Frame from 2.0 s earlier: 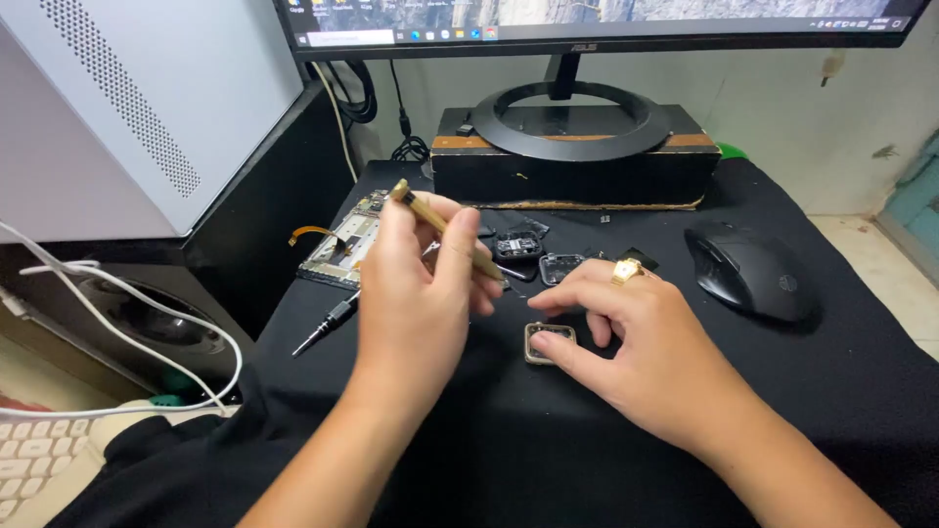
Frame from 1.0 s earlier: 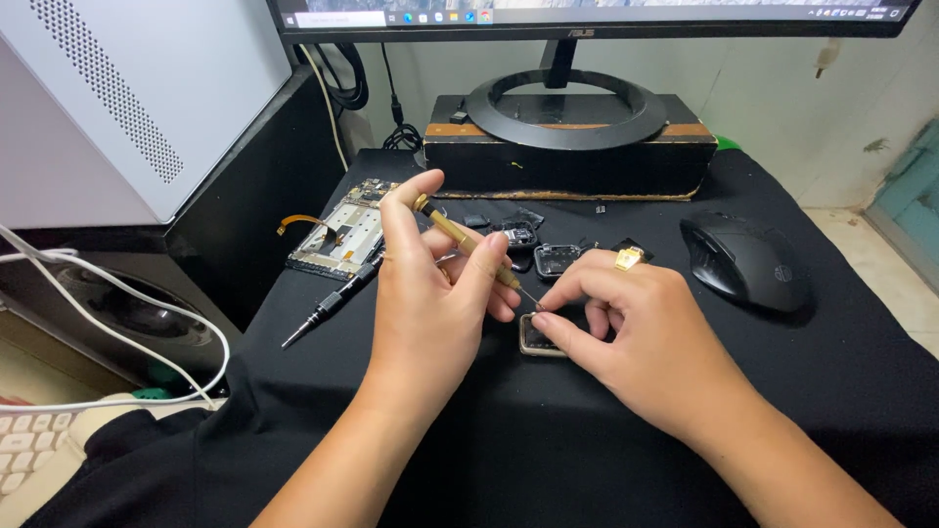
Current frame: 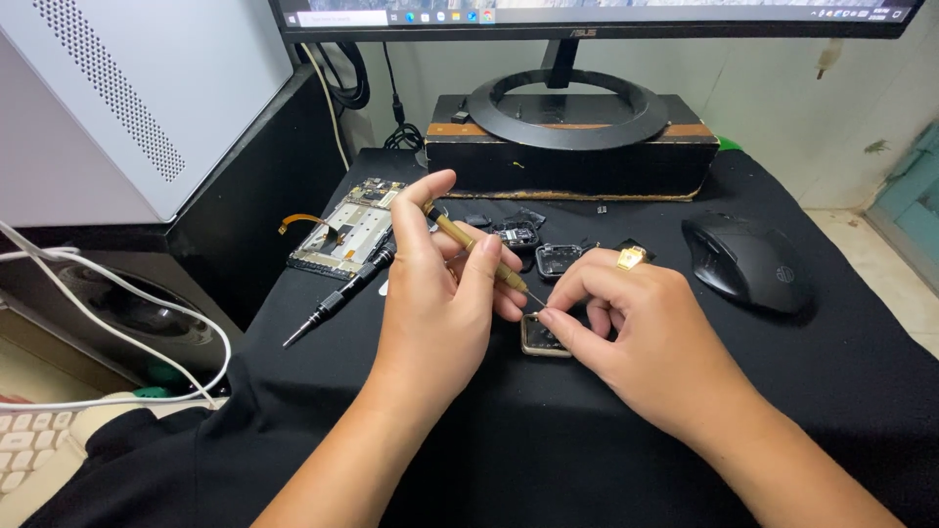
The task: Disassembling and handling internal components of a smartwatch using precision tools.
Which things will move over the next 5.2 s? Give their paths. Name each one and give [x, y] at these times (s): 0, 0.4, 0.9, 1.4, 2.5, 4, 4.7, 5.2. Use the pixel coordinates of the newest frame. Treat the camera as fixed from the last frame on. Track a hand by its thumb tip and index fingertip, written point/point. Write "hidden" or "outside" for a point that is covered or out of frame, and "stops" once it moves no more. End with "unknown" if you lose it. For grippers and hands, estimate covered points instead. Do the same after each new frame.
gold precision screwdriver: [481, 255] [484, 256] [491, 260] [502, 265] [516, 257] stops
left hand: [493, 241]/[460, 187] [492, 243]/[461, 187] [505, 258]/[467, 174] [518, 268]/[485, 178] [535, 274]/[527, 175] [528, 269]/[532, 177] [520, 268]/[519, 179] [528, 273]/[524, 182]
right hand: [548, 321]/[552, 328] [542, 330]/[548, 317] [546, 367]/[538, 324] [548, 363]/[541, 323] [545, 361]/[539, 325] [540, 358]/[536, 321] stops

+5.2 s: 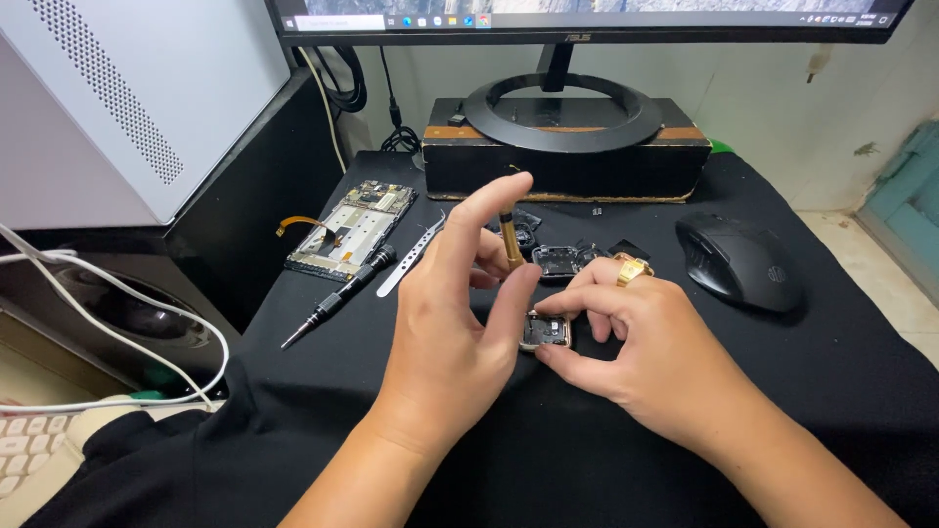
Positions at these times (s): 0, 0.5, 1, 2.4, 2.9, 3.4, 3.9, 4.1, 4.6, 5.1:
gold precision screwdriver: [515, 261] [517, 261] [522, 261] [330, 271] [328, 270] [465, 265] [477, 276] stops
left hand: [525, 271]/[521, 182] [512, 267]/[524, 178] [512, 276]/[530, 177] [346, 270]/[278, 210] [341, 267]/[277, 212] [475, 252]/[416, 199] [489, 261]/[436, 211] [493, 264]/[443, 214] [496, 267]/[447, 214] [500, 268]/[455, 208]

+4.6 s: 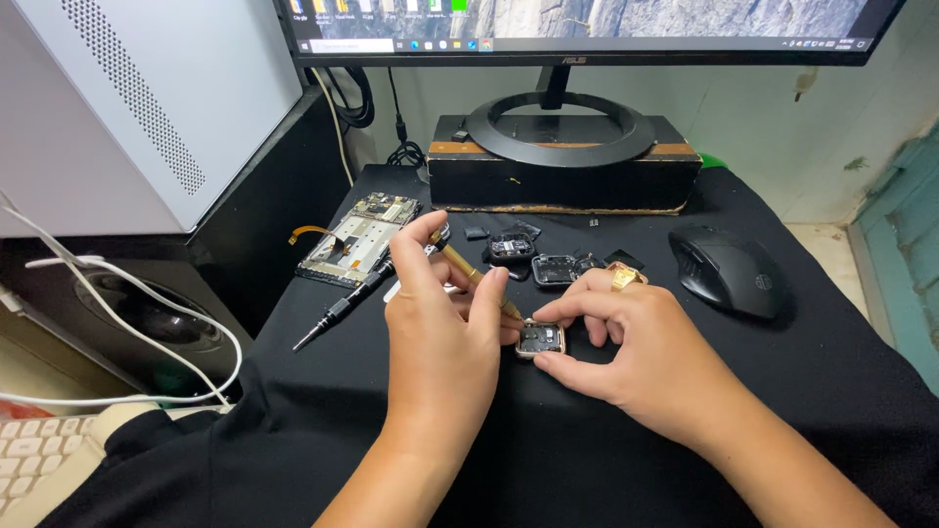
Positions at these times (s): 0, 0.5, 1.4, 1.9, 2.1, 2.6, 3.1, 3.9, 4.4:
gold precision screwdriver: [481, 283] [486, 281] [542, 267] [540, 269] [537, 267] [539, 266] [538, 264] [539, 267] [544, 270]
left hand: [497, 273]/[451, 224] [501, 274]/[459, 218] [553, 247]/[573, 204] [528, 251]/[568, 198] [538, 264]/[562, 202] [538, 270]/[563, 204] [542, 277]/[563, 205] [537, 281]/[565, 207] [546, 298]/[572, 212]

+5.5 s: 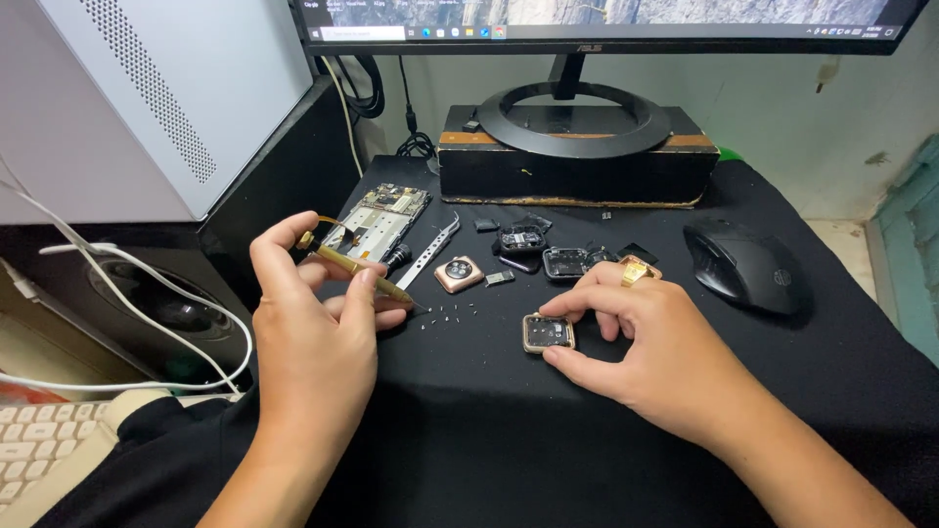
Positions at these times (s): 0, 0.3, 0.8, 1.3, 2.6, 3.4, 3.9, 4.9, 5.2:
gold precision screwdriver: [361, 273] [375, 255] [493, 261] [499, 268] [496, 267] [497, 274] [498, 276] [557, 263] [556, 264]
left hand: [370, 269]/[320, 228] [382, 250]/[330, 208] [492, 243]/[448, 211] [501, 250]/[457, 215] [495, 255]/[462, 200] [494, 260]/[461, 204] [495, 260]/[463, 205] [554, 261]/[592, 197] [557, 250]/[593, 203]
right hand: [549, 358]/[537, 324] [549, 352]/[537, 317] [557, 336]/[555, 316] [560, 330]/[561, 317] [556, 358]/[547, 313] [554, 356]/[548, 318] [553, 360]/[548, 317] [549, 357]/[548, 323] [548, 359]/[550, 326]

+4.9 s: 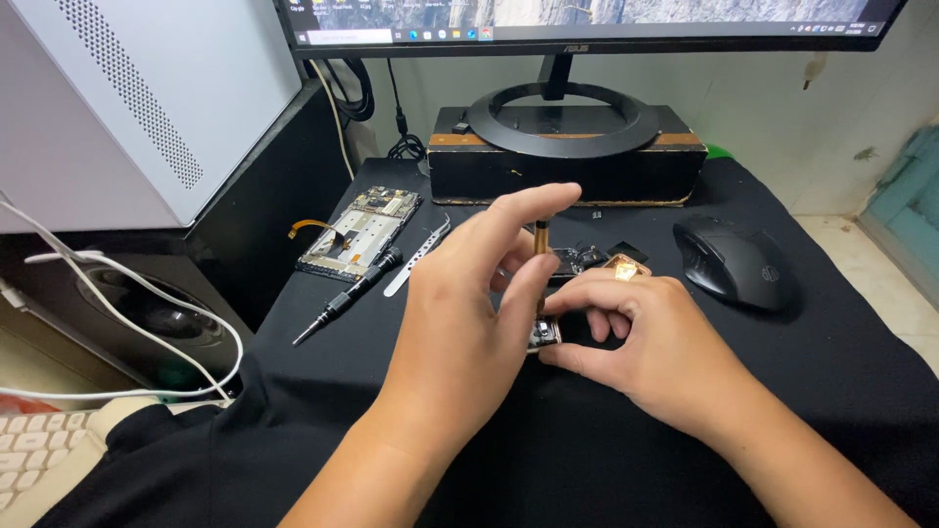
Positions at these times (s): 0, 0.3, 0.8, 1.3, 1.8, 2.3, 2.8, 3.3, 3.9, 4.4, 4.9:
gold precision screwdriver: [540, 264] [538, 265] [547, 252] [549, 248] [548, 249] hidden hidden hidden hidden hidden [382, 269]
left hand: [537, 262]/[573, 198] [540, 251]/[574, 204] [551, 260]/[580, 194] [535, 260]/[586, 194] [547, 267]/[571, 222] [525, 284]/[578, 269] [545, 275]/[580, 263] [520, 247]/[553, 255] [535, 256]/[588, 258] [528, 264]/[582, 248] [403, 244]/[411, 218]

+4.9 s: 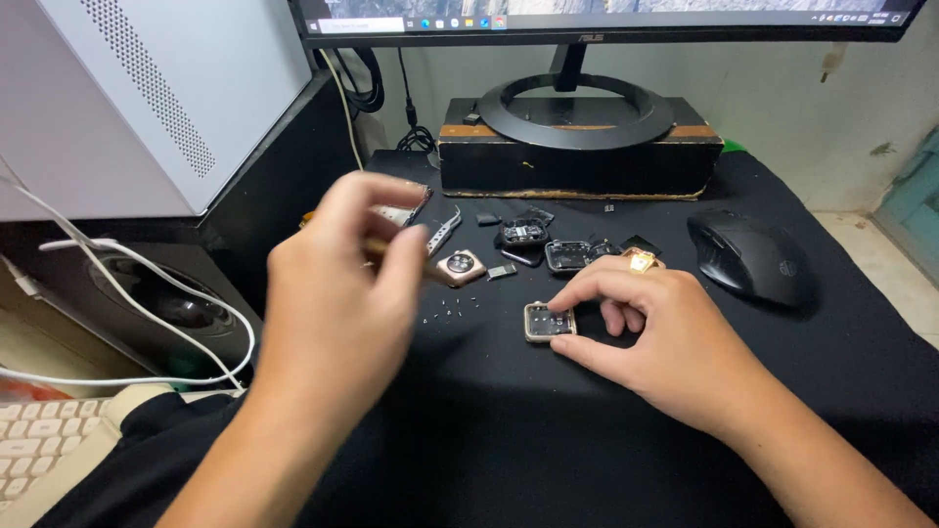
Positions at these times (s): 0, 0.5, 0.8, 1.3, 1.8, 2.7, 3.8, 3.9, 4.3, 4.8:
gold precision screwdriver: [396, 258] [354, 298] [360, 295] [486, 301] [488, 303] [487, 303] [491, 294] [495, 297] [498, 299] [495, 290]
left hand: [417, 233]/[425, 207] [340, 272]/[352, 240] [346, 262]/[358, 238] [467, 270]/[470, 248] [474, 272]/[474, 251] [472, 271]/[469, 251] [489, 268]/[503, 228] [493, 272]/[506, 232] [496, 272]/[507, 231] [511, 274]/[534, 233]
right hand: [557, 345]/[550, 319] [554, 344]/[542, 336] [555, 340]/[544, 329] [556, 336]/[552, 326] [559, 333]/[565, 340] [558, 333]/[570, 342] [557, 350]/[561, 305] stops

